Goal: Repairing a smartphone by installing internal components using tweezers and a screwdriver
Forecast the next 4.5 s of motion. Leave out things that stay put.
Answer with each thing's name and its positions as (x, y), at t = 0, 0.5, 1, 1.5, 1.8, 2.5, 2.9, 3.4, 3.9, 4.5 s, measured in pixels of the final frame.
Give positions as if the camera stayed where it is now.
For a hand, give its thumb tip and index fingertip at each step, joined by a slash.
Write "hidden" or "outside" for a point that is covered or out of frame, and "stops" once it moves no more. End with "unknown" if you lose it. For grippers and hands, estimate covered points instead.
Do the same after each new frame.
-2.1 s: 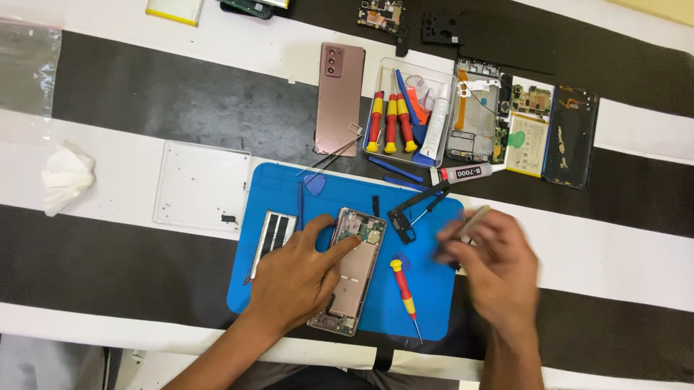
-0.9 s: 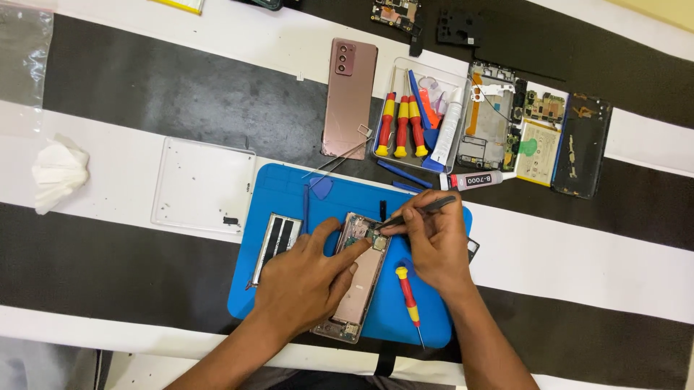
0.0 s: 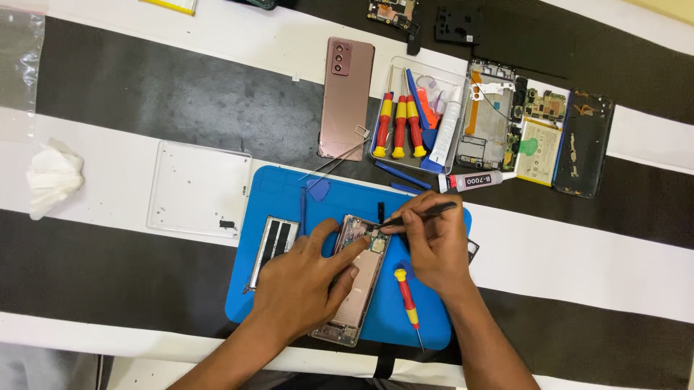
metal tweezers: (418, 214) (414, 214) (413, 225) (409, 232) (412, 230) (412, 228) (417, 233) (415, 225) (409, 228) (444, 217)
right hand: (405, 213)/(417, 208) (404, 211)/(415, 206) (401, 222)/(412, 219) (395, 229)/(407, 226) (401, 228)/(412, 225) (400, 224)/(413, 222) (407, 232)/(417, 227) (405, 223)/(415, 219) (398, 225)/(409, 222) (435, 213)/(448, 207)

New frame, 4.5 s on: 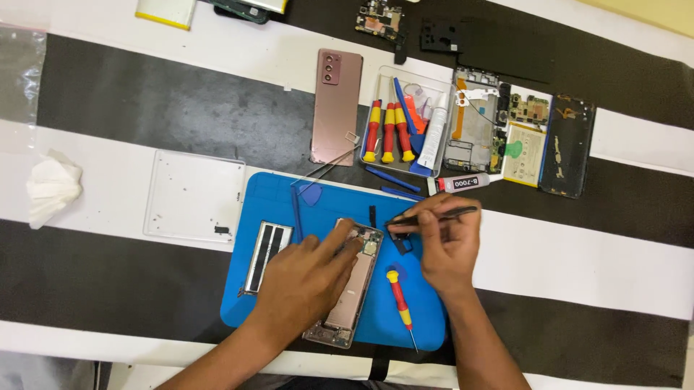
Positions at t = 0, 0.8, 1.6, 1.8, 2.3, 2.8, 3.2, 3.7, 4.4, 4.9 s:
left hand: (351, 257)/(359, 238) (363, 261)/(364, 250) (360, 260)/(374, 238) (361, 261)/(374, 239) (360, 258)/(374, 241) (365, 252)/(366, 236) (363, 253)/(365, 239) (367, 255)/(365, 235) stops
right hand: (423, 213)/(435, 208) (414, 221)/(426, 216) (413, 219)/(423, 214) (414, 219)/(424, 212) (413, 212)/(422, 206) (417, 209)/(428, 205) (417, 210)/(426, 205) (416, 210)/(425, 205) (412, 226)/(424, 217) (413, 226)/(426, 218)

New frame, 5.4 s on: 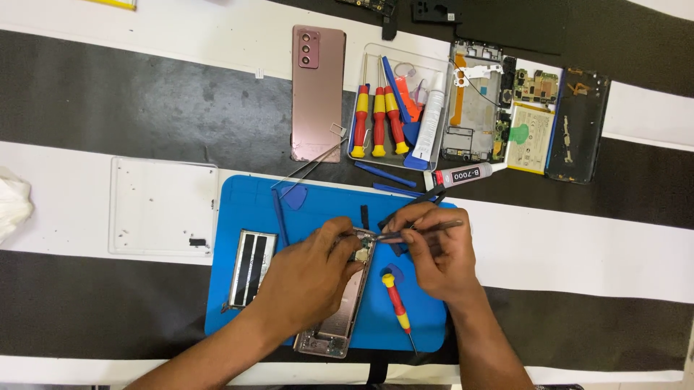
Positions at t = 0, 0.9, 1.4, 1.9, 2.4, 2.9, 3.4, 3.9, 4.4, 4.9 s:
metal tweezers: (418, 231) (420, 219) (443, 216) (281, 214) (202, 211) (217, 209) (459, 212) (433, 226) (434, 225) (428, 228)
left hand: (360, 264)/(355, 242) (360, 262)/(355, 243) (362, 265)/(358, 241) (189, 264)/(191, 248) (168, 252)/(170, 241) (188, 237)/(187, 237) (183, 236)/(178, 225) (336, 285)/(324, 257) (328, 286)/(326, 262) (334, 285)/(329, 258)
right hand: (407, 232)/(422, 226) (405, 219)/(423, 212) (431, 214)/(451, 207) (258, 219)/(261, 208) (190, 216)/(195, 204) (202, 213)/(211, 199) (449, 207)/(474, 198) (417, 228)/(433, 218) (418, 226)/(434, 214) (412, 230)/(428, 215)

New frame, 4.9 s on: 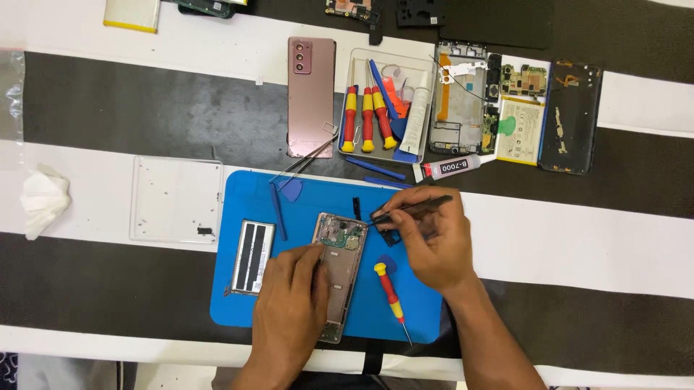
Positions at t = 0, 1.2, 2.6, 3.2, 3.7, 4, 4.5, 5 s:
metal tweezers: (409, 211) (387, 220) (373, 216) (367, 211) (365, 212) (371, 209) (378, 209) (375, 204)
small green circuit board: (344, 237) (345, 241) (334, 250) (345, 248) (347, 239) stops
left hand: (326, 269)/(321, 243) (351, 286)/(353, 254) (312, 259)/(316, 245) (330, 255)/(332, 243) (330, 253)/(334, 243) (332, 253)/(331, 249) (328, 252)/(342, 239) (330, 251)/(343, 235)
right hand: (395, 213)/(408, 198) (377, 225)/(384, 211) (362, 219)/(371, 207) (357, 217)/(361, 206) (351, 219)/(358, 207) (360, 214)/(368, 200) (372, 212)/(380, 198) (364, 207)/(371, 195)

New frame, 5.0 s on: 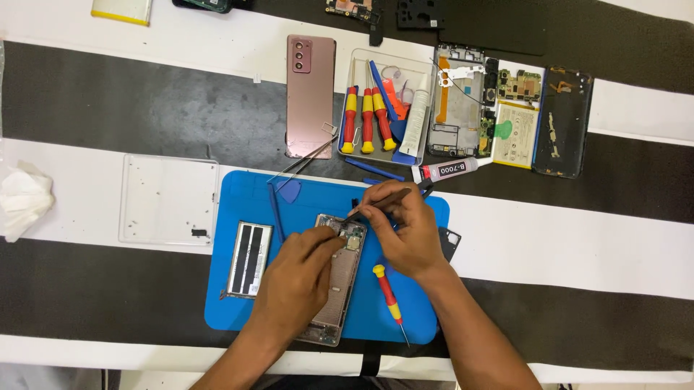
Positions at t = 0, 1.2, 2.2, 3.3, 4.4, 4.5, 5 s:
metal tweezers: (376, 206) (379, 208) (395, 209) (387, 224) (397, 279) (405, 278) (399, 268)
left hand: (331, 253)/(343, 237) (330, 255)/(346, 240) (335, 254)/(349, 239) (342, 254)/(350, 240) (329, 264)/(351, 239) stops
right hand: (365, 208)/(373, 197) (367, 210)/(373, 199) (382, 212)/(388, 203) (375, 227)/(380, 220) (379, 298)/(378, 294) (385, 273)/(384, 283) (389, 263)/(389, 264)

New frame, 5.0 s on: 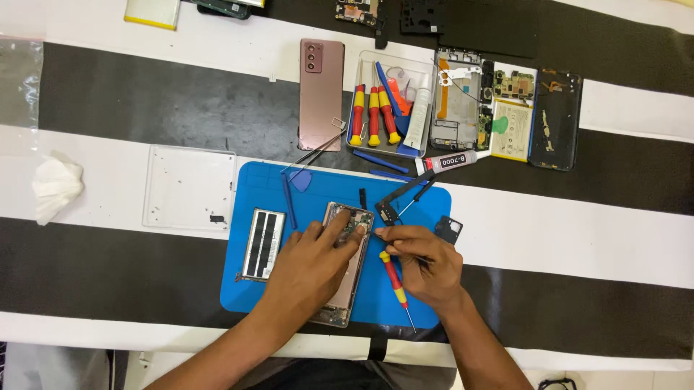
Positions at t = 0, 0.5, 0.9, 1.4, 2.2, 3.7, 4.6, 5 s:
metal tweezers: (406, 248) (417, 241) (415, 234) (427, 202) stops
left hand: (341, 253)/(361, 229) (342, 260)/(362, 228) (346, 257)/(362, 231) (355, 263)/(362, 228) (333, 261)/(334, 233) (330, 237)/(329, 210) (328, 245)/(337, 216) (326, 247)/(339, 217)
right hand: (396, 245)/(396, 244) (402, 242)/(409, 235) (402, 234)/(408, 230) (421, 205)/(494, 162) (361, 238)/(363, 223) stops

